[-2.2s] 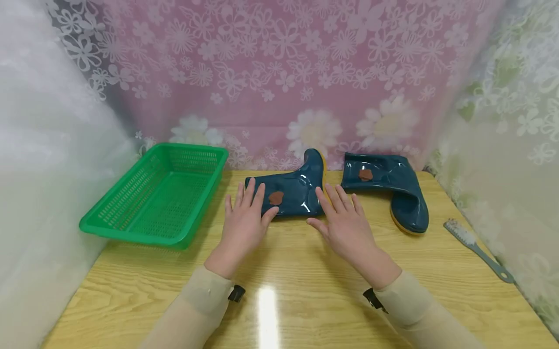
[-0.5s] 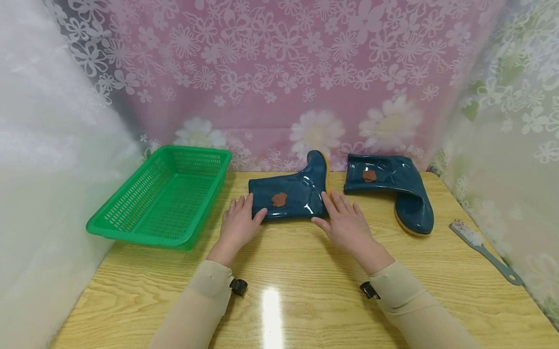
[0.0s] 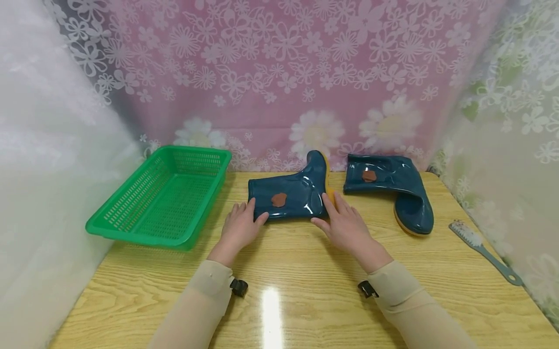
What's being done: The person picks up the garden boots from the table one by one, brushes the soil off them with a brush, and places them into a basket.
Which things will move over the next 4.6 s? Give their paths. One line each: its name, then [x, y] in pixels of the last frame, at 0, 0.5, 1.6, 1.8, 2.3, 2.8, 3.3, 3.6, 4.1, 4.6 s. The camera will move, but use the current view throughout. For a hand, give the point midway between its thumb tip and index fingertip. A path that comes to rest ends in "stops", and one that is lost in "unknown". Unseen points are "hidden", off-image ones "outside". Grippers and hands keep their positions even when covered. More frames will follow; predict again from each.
dark blue rubber boot: [294, 193] [294, 193] [295, 194] [295, 195] [298, 199] [300, 202] [302, 208] [305, 204] [309, 200] [309, 198]
brown soil clump: [279, 200] [279, 200] [278, 201] [279, 201] [280, 203] [281, 205] [285, 212] [290, 206] [296, 200] [298, 198]
left hand: [266, 205] [267, 207] [268, 207] [268, 207] [268, 205] [265, 200] [267, 193] [269, 188] [279, 180] [281, 176]
right hand: [324, 206] [323, 206] [324, 206] [325, 208] [326, 214] [328, 219] [337, 227] [342, 225] [368, 222] [419, 226]

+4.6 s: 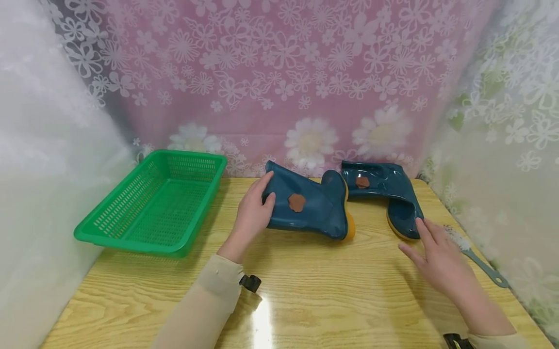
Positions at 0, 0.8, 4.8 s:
dark blue rubber boot: [307, 203] [302, 202] [293, 205]
left hand: [280, 181] [275, 178] [273, 191]
right hand: [413, 231] [462, 247] unknown

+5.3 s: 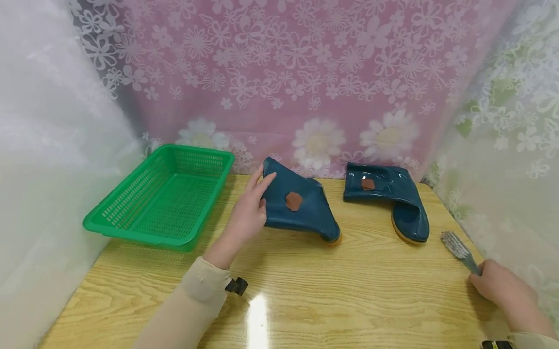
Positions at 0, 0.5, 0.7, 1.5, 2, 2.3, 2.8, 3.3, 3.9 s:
gray scrub brush: hidden [483, 247] [487, 233] [422, 197] [383, 178] [362, 177] [342, 186] [333, 190] [323, 192]
left hand: [277, 186] [282, 195] [285, 196] [300, 209] [296, 212] [295, 211] [294, 210] [290, 205] [285, 196]

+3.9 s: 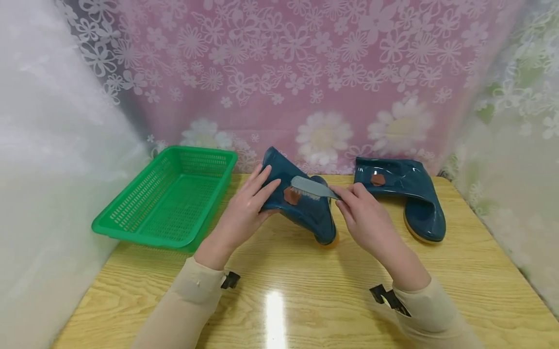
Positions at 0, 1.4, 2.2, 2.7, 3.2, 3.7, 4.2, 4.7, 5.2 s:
gray scrub brush: [324, 191] [331, 186] [329, 188] [317, 199] [330, 196] [324, 193] [320, 193] [332, 190] [335, 183]
right hand: [338, 195] [343, 192] [342, 193] [332, 202] [344, 200] [340, 198] [336, 197] [347, 195] [351, 187]

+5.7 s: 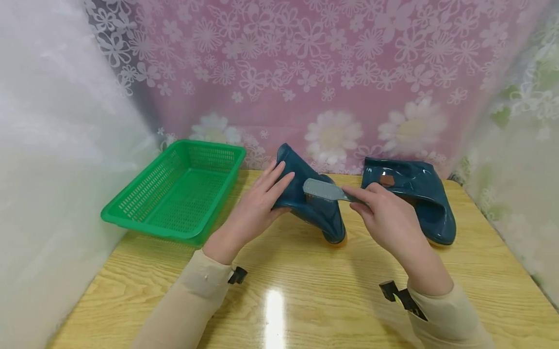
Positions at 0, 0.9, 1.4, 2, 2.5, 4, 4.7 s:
gray scrub brush: [336, 193] [346, 188] [346, 180] [342, 192] [346, 186] [340, 196] [334, 195]
right hand: [352, 198] [360, 193] [360, 187] [356, 196] [360, 192] [354, 200] [350, 201]

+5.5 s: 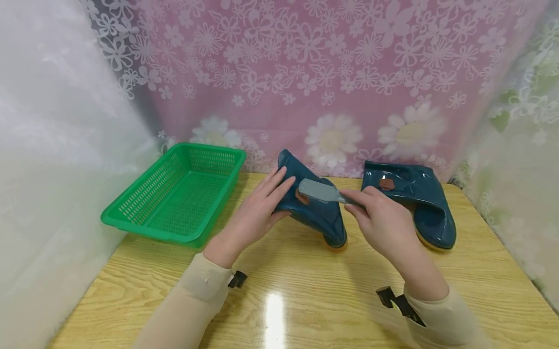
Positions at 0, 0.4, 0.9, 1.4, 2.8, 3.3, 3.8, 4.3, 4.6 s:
gray scrub brush: [332, 195] [340, 196] [340, 192] [350, 196] [354, 197] [364, 193] [348, 195] [361, 198] [364, 201]
brown soil clump: [302, 197] [307, 197] [311, 193] [316, 197] [320, 196] [332, 193] [319, 198] [325, 201] [327, 203]
right hand: [350, 200] [355, 201] [356, 198] [363, 201] [367, 201] [377, 198] [364, 200] [373, 204] [376, 205]

